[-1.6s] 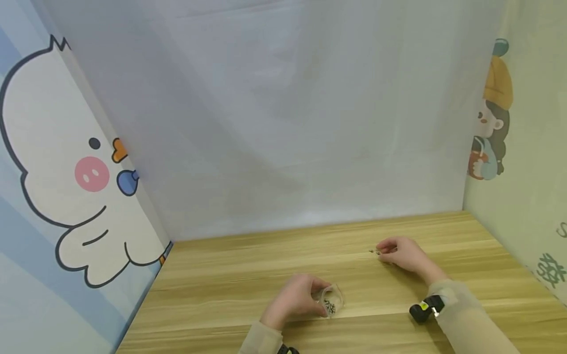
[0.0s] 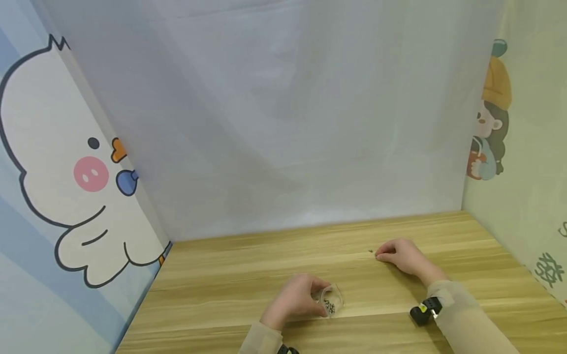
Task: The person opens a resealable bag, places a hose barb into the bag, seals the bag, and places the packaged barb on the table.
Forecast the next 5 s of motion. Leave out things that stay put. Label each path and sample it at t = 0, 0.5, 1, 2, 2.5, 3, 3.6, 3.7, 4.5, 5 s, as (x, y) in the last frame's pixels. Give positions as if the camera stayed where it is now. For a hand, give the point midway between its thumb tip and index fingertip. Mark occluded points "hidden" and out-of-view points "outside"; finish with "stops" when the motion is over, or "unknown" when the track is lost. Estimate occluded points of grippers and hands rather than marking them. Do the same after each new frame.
small metal hose barb: (376, 255) (376, 256) (377, 257) (362, 274) (350, 286) (336, 292) hidden hidden hidden hidden
right hand: (368, 252) (369, 253) (369, 253) (354, 268) (343, 280) (331, 286) (330, 286) (330, 286) (333, 286) (347, 273)

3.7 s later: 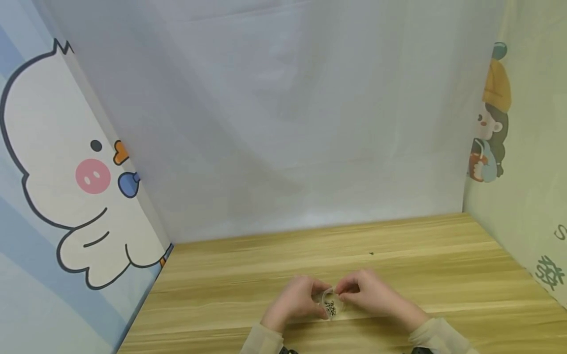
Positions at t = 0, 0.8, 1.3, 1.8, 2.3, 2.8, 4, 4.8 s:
small metal hose barb: (371, 254) (371, 254) (371, 254) (371, 254) (371, 254) (370, 253) (369, 258) (367, 267)
right hand: (331, 289) (334, 288) (348, 275) (364, 253) (362, 248) (361, 248) (361, 253) (359, 261)

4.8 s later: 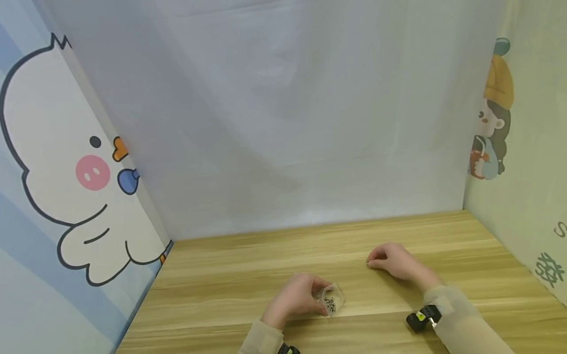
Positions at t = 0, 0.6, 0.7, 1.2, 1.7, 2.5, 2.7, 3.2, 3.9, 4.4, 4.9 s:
clear resealable plastic bag: (331, 300) (331, 299) (331, 299) (332, 299) (332, 299) (330, 300) (330, 301) (330, 297) (329, 297) (331, 297) (330, 288)
small metal hose barb: (368, 265) (359, 273) (356, 276) (348, 289) (343, 295) (336, 296) hidden hidden hidden hidden hidden
left hand: (323, 293) (324, 294) (324, 294) (324, 293) (324, 293) (324, 294) (324, 294) (324, 293) (324, 291) (325, 287) (324, 269)
right hand: (359, 259) (351, 269) (349, 272) (342, 284) (336, 290) (331, 292) (333, 297) (330, 306) (327, 305) (334, 301) (344, 284)

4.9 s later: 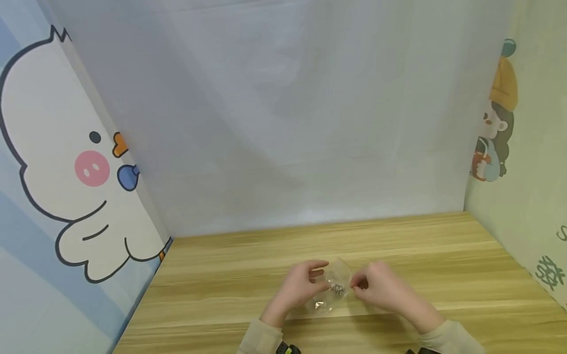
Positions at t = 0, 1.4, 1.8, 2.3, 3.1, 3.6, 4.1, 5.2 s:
clear resealable plastic bag: (330, 288) (333, 275) (335, 270) (339, 270) (340, 275) (339, 277) (342, 282) (337, 284)
left hand: (325, 268) (320, 245) (320, 243) (317, 246) (323, 251) (327, 253) (332, 259) (328, 258)
right hand: (344, 285) (347, 248) (347, 247) (348, 250) (346, 254) (342, 256) (340, 261) (338, 262)

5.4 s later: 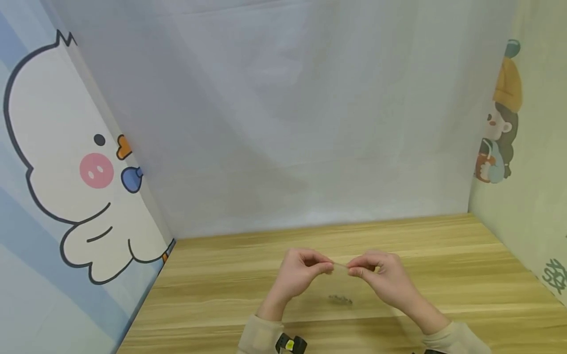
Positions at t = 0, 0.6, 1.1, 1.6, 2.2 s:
left hand: (327, 259) (323, 254) (320, 255) (316, 252) (311, 259)

